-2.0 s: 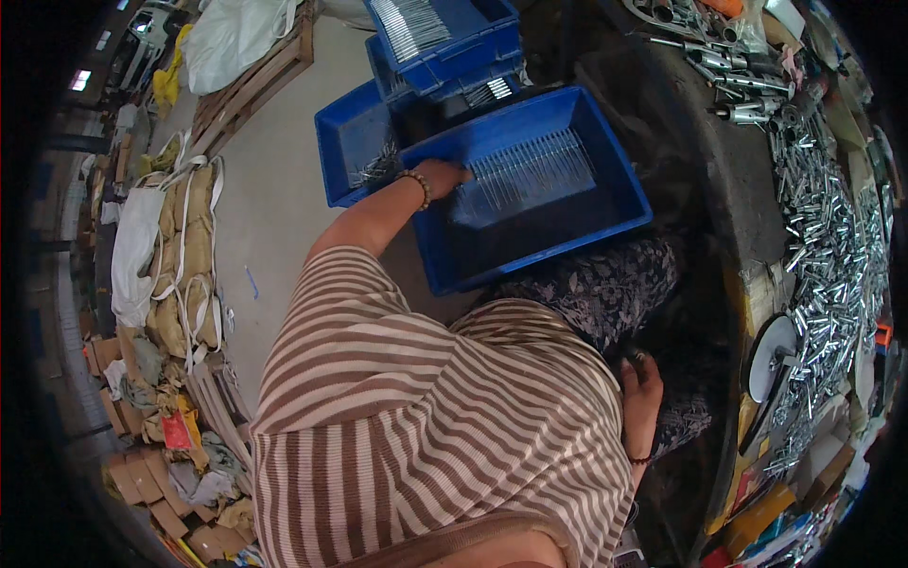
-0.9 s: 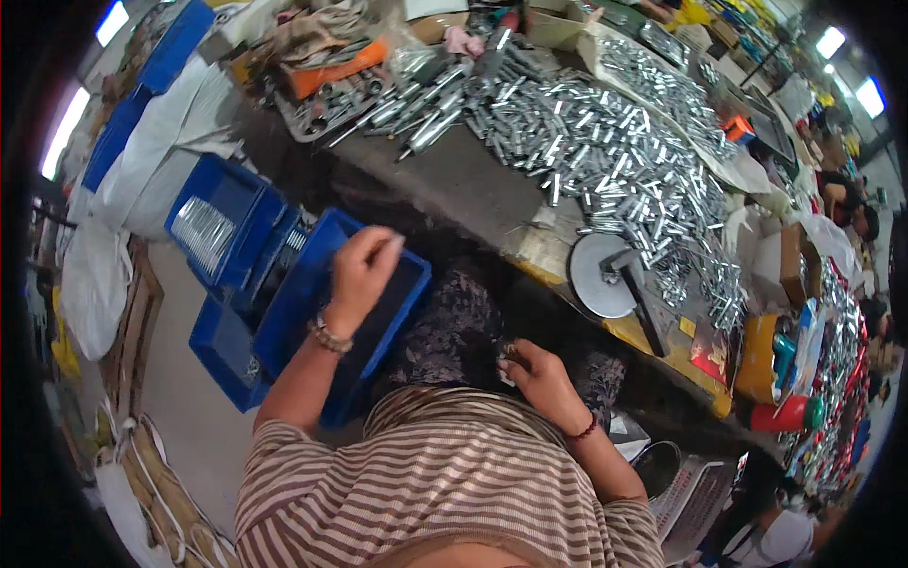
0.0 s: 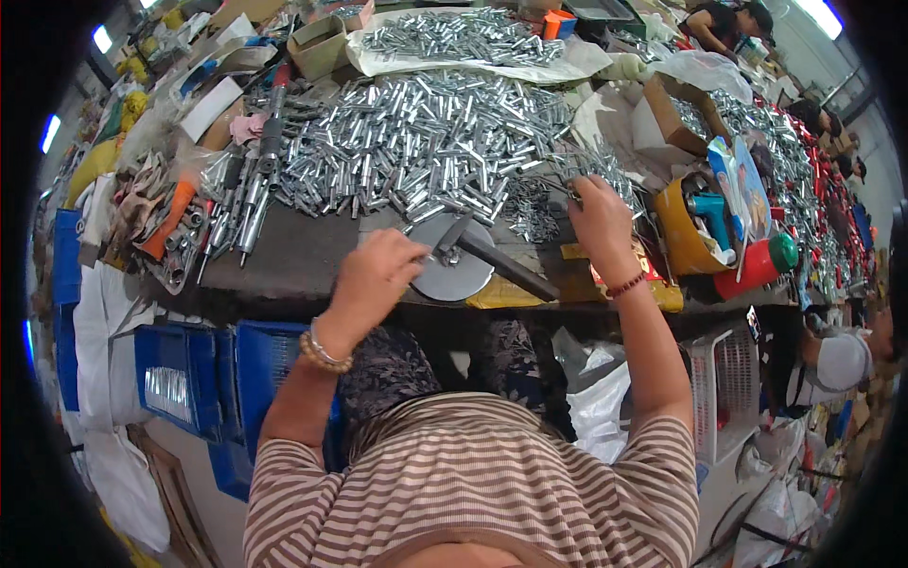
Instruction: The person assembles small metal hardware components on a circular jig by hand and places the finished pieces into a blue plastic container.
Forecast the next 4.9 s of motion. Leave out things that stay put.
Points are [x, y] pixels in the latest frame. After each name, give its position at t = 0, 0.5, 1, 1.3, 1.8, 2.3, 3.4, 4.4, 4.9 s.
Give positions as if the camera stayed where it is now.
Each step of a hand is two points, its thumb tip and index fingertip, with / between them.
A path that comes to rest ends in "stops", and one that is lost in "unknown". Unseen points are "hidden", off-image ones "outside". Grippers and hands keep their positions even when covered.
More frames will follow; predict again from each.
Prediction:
shiny metal sleeve: [424, 256] [430, 273] stops
thin metal rod: hidden hidden hidden [519, 239] [459, 277] [458, 277] [465, 282] [457, 277] [454, 281]
left hand: [416, 267]/[419, 251] [430, 282]/[429, 269] [427, 282]/[425, 270] [428, 281]/[426, 270] [426, 283]/[423, 273] [425, 281]/[426, 272] [422, 284]/[421, 276] [423, 280]/[426, 271] [414, 281]/[413, 280]
right hand: [576, 199]/[578, 192] [581, 200]/[576, 191] [587, 200]/[579, 187] [526, 248]/[526, 232] [482, 287]/[484, 279] [483, 288]/[481, 278] [556, 200]/[560, 194] [453, 276]/[440, 240] [434, 285]/[416, 261]

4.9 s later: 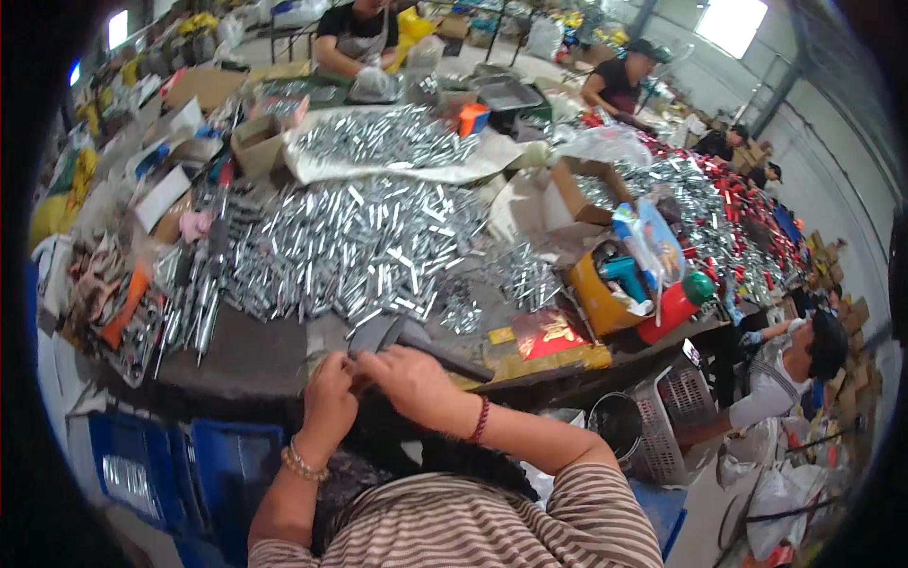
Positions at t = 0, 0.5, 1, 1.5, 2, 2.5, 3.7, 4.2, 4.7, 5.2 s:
dark-handled hammer: [428, 348] [415, 338] [422, 361] [410, 344] [423, 351] stops
shiny metal sleeve: [378, 374] [375, 377] [381, 373] [382, 374] [386, 374] [316, 399] hidden hidden hidden hidden
thin metal rod: [398, 374] [396, 378] [410, 371] [403, 372] [402, 406] [343, 434] hidden hidden hidden hidden
shiny metal sleeve: hidden hidden hidden hidden hidden hidden hidden hidden [320, 306] [352, 335]
left hand: [361, 377]/[361, 376] [371, 382]/[368, 379] [371, 376]/[371, 368] [372, 377]/[373, 370] [377, 393]/[362, 364] [327, 420]/[303, 402] [259, 514]/[258, 511] [216, 396]/[212, 392] [319, 313]/[312, 305] [327, 355]/[331, 340]
right hand: [381, 379]/[362, 359] [431, 358]/[430, 343] [442, 380]/[431, 366] [432, 373]/[430, 361] [410, 426]/[411, 419] [404, 438]/[391, 413] [401, 444]/[396, 433] [390, 452]/[385, 444] [440, 423]/[440, 409] [493, 281]/[487, 267]

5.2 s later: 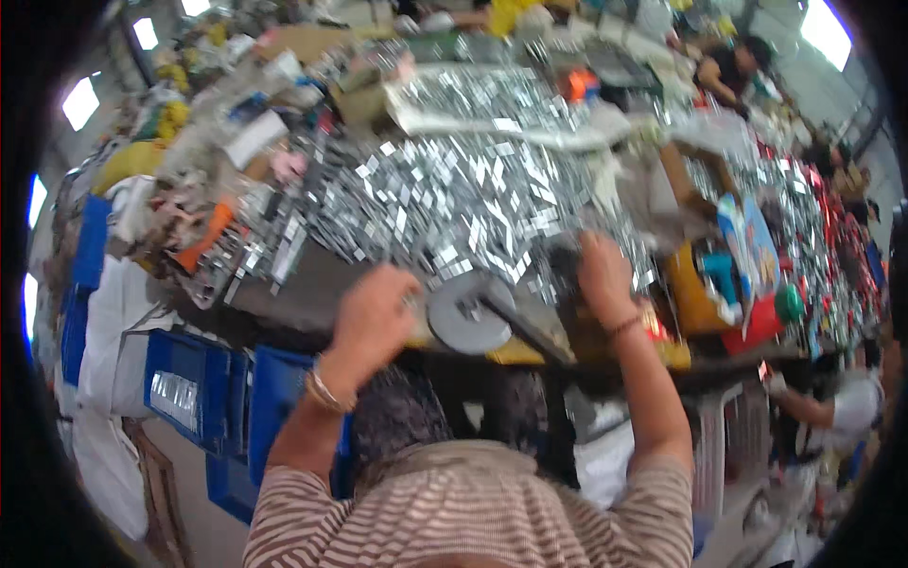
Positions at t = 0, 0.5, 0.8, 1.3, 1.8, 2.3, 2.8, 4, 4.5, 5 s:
dark-handled hammer: [518, 324] [518, 324] [518, 324] [518, 324] [518, 324] [518, 324] [518, 324] [518, 324] [498, 323] [500, 326]
shiny metal sleeve: [436, 289] [465, 323] [449, 327] [456, 333] stops
left hand: [406, 305]/[413, 290] [454, 339]/[462, 327] [446, 331]/[446, 321] [446, 338]/[449, 326] stops
right hand: [589, 257]/[585, 242] [581, 278]/[579, 263] [497, 342]/[499, 332] [500, 343]/[500, 338] [493, 338]/[494, 333] [582, 272]/[591, 267] [576, 264]/[586, 259] [476, 339]/[464, 309] [526, 350]/[519, 328] [522, 357]/[511, 335]

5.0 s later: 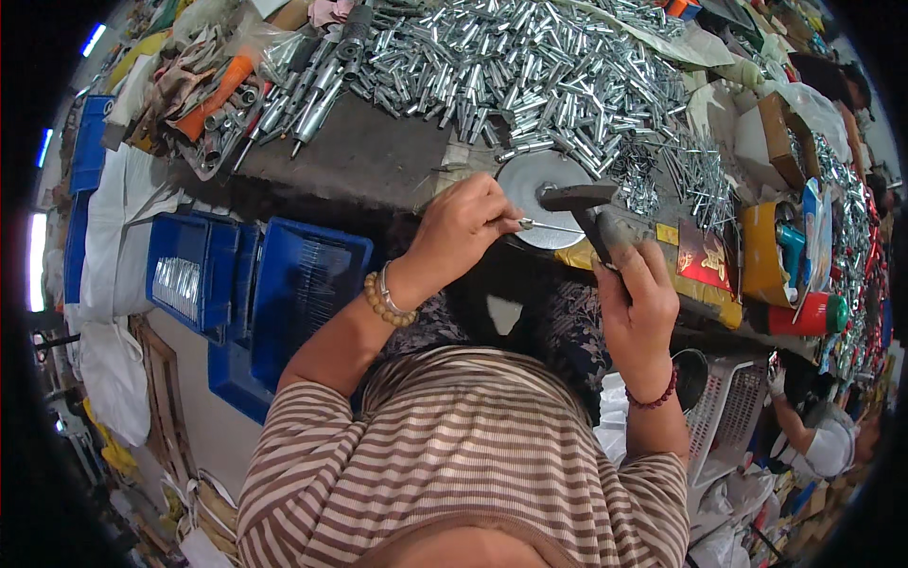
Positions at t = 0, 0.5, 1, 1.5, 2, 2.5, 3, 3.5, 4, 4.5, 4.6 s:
shiny metal sleeve: [524, 223] [526, 222] [526, 224] [512, 220] [446, 235] hidden hidden hidden hidden hidden hidden
thin metal rod: [558, 229] [553, 228] [552, 237] [521, 268] [466, 282] hidden hidden hidden hidden hidden hidden
shiny metal sleeve: hidden hidden hidden hidden hidden hidden hidden hidden hidden [501, 176] [509, 194]
left hand: [511, 229]/[513, 216] [513, 228]/[514, 218] [510, 223]/[516, 212] [500, 235]/[490, 196] [448, 260]/[429, 224] [299, 339]/[297, 338] [302, 333]/[303, 335] [263, 238]/[275, 238] [478, 132]/[464, 111] [494, 187]/[498, 171] [501, 205]/[507, 188]
right hand: [602, 268]/[601, 240] [595, 274]/[593, 249] [584, 248]/[588, 231] [521, 295]/[529, 285] [485, 309]/[483, 286] [496, 311]/[499, 282] [500, 312]/[499, 290] [480, 322]/[481, 313] [529, 314]/[527, 297] [688, 218]/[697, 213] [693, 207]/[699, 201]

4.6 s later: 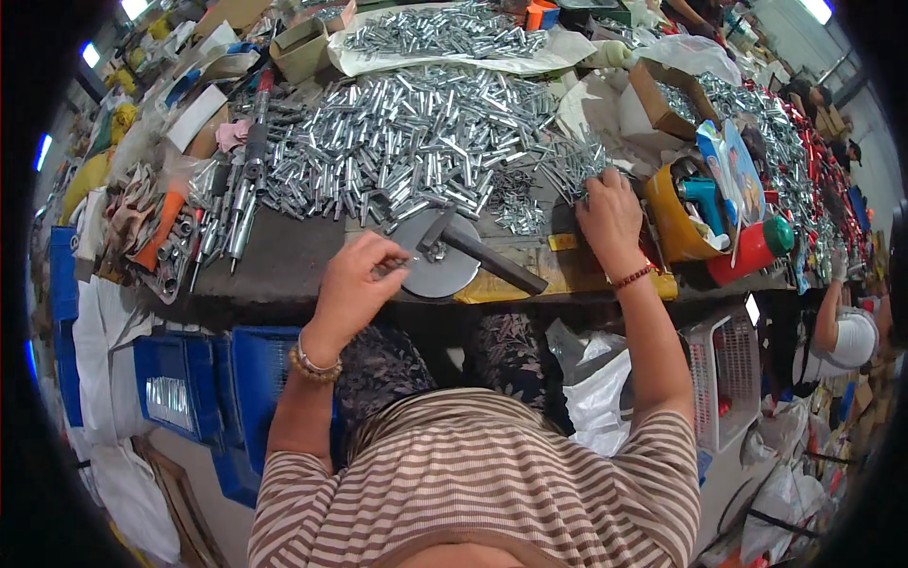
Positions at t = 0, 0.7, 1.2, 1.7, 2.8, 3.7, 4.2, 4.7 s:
shiny metal sleeve: [402, 258] [415, 275] [414, 276] [420, 277] [418, 279] [419, 279] [425, 274] [425, 274]
left hand: [398, 270]/[398, 255] [414, 282]/[412, 269] [410, 281]/[409, 268] [410, 281]/[410, 271] [407, 280]/[410, 272] [407, 283]/[409, 272] [412, 281]/[411, 273] [415, 281]/[412, 272]
right hand: [586, 202]/[589, 195] [519, 251]/[516, 240] [461, 281]/[462, 273] [452, 278]/[454, 271] [561, 210]/[564, 196] [557, 216]/[562, 210] [436, 268]/[436, 258] [441, 273]/[438, 265]

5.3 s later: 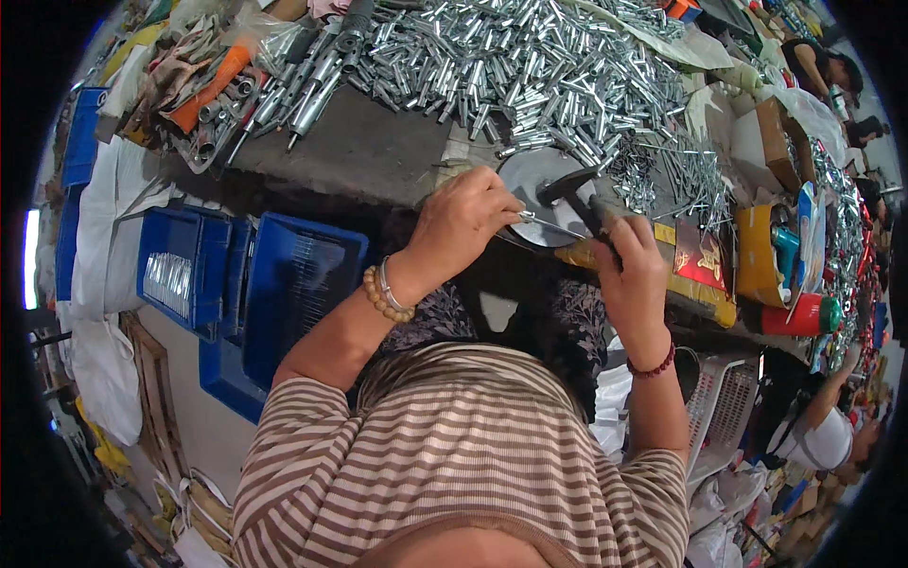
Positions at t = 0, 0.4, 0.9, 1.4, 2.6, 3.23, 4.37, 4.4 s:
dark-handled hammer: [585, 213] [577, 218] [617, 220] [572, 192] [609, 220] [616, 209] [587, 216] [587, 216]
shiny metal sleeve: [524, 214] [520, 215] [522, 215] [520, 216] [519, 219] hidden [501, 219] [495, 222]
thin metal rod: [558, 227] [549, 221] [562, 223] [557, 223] [556, 221] hidden [506, 268] [501, 271]
left hand: [512, 217]/[516, 206] [506, 216]/[512, 206] [505, 214]/[512, 204] [506, 215]/[512, 206] [506, 220]/[511, 209] [535, 220]/[524, 217] [500, 244]/[484, 198] [497, 246]/[479, 201]
right hand: [601, 243]/[602, 213] [594, 253]/[586, 230] [611, 250]/[610, 221] [591, 234]/[592, 211] [610, 273]/[601, 242] [621, 237]/[626, 210] [509, 294]/[505, 285] [505, 296]/[501, 284]

